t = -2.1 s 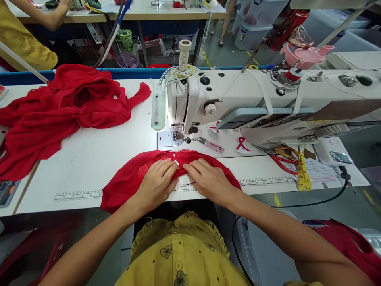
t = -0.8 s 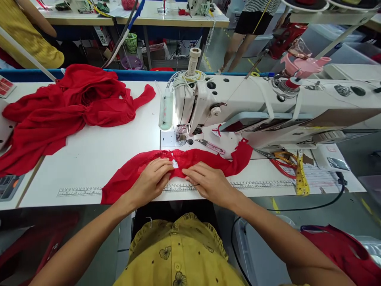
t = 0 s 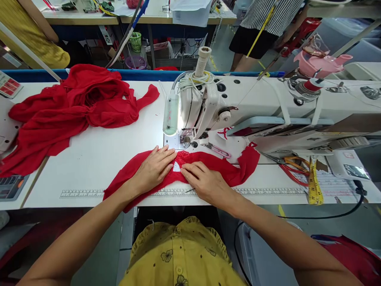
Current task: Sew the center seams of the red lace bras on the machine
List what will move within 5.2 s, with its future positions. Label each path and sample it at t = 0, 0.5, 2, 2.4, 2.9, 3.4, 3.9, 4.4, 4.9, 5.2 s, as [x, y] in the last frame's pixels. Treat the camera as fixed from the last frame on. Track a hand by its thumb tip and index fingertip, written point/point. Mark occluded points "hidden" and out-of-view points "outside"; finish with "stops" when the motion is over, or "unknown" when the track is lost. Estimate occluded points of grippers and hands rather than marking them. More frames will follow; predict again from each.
left hand: [172, 165]/[179, 154] [172, 169]/[177, 155] [183, 190]/[186, 171] [181, 192]/[184, 173] [180, 197]/[184, 178] [170, 173]/[175, 163] [173, 174]/[177, 160] [172, 174]/[175, 157] [172, 174]/[174, 158] [172, 175]/[173, 159]
right hand: [194, 177]/[182, 169] [189, 170]/[180, 165] [178, 154]/[179, 154] [181, 152]/[180, 154] [183, 155]/[183, 157] [181, 170]/[180, 164] [179, 179]/[179, 160] [185, 173]/[183, 160] [188, 158]/[186, 150] [188, 157]/[188, 152]

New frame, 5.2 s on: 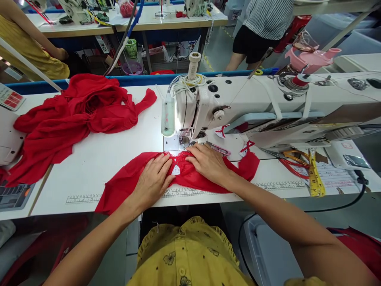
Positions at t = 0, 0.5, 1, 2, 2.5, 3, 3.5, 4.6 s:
red lace bra: [177, 165] [177, 165] [178, 166] [183, 175] [183, 172] stops
thin metal pick: hidden hidden hidden [194, 184] [194, 168] [191, 174] [193, 172] [192, 169]
left hand: [173, 175]/[173, 160] [173, 175]/[175, 160] [171, 172]/[174, 160] [174, 178]/[177, 174] stops
right hand: [188, 157]/[187, 152] [188, 156]/[186, 154] [188, 156]/[187, 155] [190, 166]/[184, 166] [194, 168]/[190, 169] [190, 174]/[187, 177] [194, 167]/[198, 178] [193, 166]/[195, 175]

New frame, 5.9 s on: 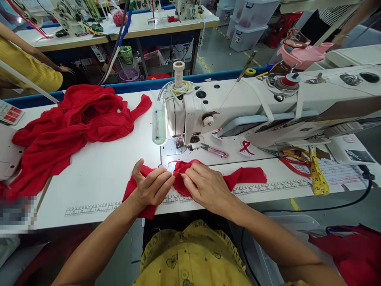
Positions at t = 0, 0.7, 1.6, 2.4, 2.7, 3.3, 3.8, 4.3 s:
thin metal pick: [181, 174] [182, 175] [181, 176] [181, 177] [181, 177] [186, 171] [190, 165] [183, 180]
left hand: [170, 178]/[174, 179] [170, 179]/[173, 182] [171, 179]/[173, 183] [171, 181]/[173, 185] [171, 182]/[173, 186] [171, 182]/[172, 186] [170, 179]/[174, 182] [169, 180]/[173, 182]
right hand: [185, 174]/[190, 182] [187, 175]/[192, 184] [184, 176]/[189, 186] [186, 177]/[193, 185] [185, 179]/[190, 188] [186, 172]/[190, 179] [182, 168]/[189, 175] [186, 182]/[195, 195]

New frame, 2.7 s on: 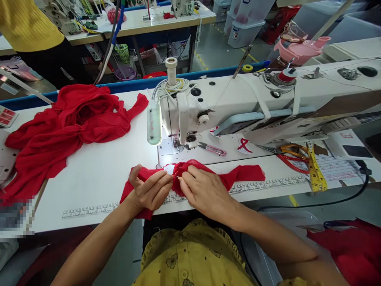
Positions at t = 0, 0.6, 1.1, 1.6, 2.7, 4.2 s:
thin metal pick: [179, 177] [183, 171] [187, 164] [180, 179] stops
right hand: [182, 178]/[188, 188] [183, 172]/[187, 179] [179, 167]/[186, 174] [183, 182]/[192, 195] [182, 178]/[192, 190] [181, 182]/[192, 193]

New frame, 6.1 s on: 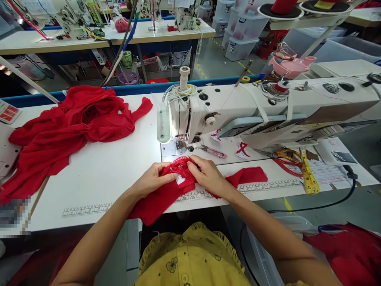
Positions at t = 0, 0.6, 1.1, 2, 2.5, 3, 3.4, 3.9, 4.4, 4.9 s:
pink thread snips: [213, 152] [213, 152] [213, 152] [213, 152] [210, 159] [202, 164] [185, 175] [186, 175] stops
left hand: [180, 174]/[179, 176] [179, 173]/[175, 175] [180, 173]/[179, 173] [177, 173]/[178, 171] [175, 168]/[175, 168] [178, 170]/[177, 172] [177, 169]/[177, 171] [177, 169]/[177, 170] [178, 171]/[176, 174] [179, 172]/[176, 175]
right hand: [189, 163]/[197, 170] [179, 175]/[174, 164] [178, 171]/[186, 173] [181, 168]/[186, 170] [199, 160]/[196, 156] [208, 168]/[204, 166] [190, 181]/[195, 186] [188, 180]/[194, 186] [185, 177]/[195, 186] [186, 176]/[198, 185]

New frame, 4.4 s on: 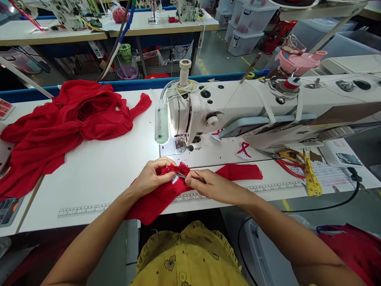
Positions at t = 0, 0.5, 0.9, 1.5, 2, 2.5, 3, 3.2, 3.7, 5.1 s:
red lace bra: [177, 177] [177, 178] [177, 179] [177, 178] [177, 178] [178, 179] [176, 180] [177, 181] [176, 181] [166, 184]
pink thread snips: [186, 176] [187, 176] [187, 176] [188, 176] [187, 176] [194, 165] [186, 162] [183, 165] [178, 167] [195, 185]
left hand: [176, 172]/[174, 174] [178, 173]/[174, 176] [177, 174]/[174, 177] [177, 173]/[174, 176] [177, 173]/[174, 176] [178, 176]/[178, 176] [175, 178]/[170, 181] [177, 177]/[171, 181] [172, 178]/[170, 180] [152, 172]/[149, 174]
right hand: [184, 178]/[194, 188] [185, 178]/[198, 187] [186, 180]/[200, 187] [184, 179]/[195, 188] [184, 179]/[195, 187] [185, 175]/[186, 171] [180, 166]/[191, 170] [176, 172]/[187, 172] [180, 173]/[187, 174] [198, 183]/[177, 174]

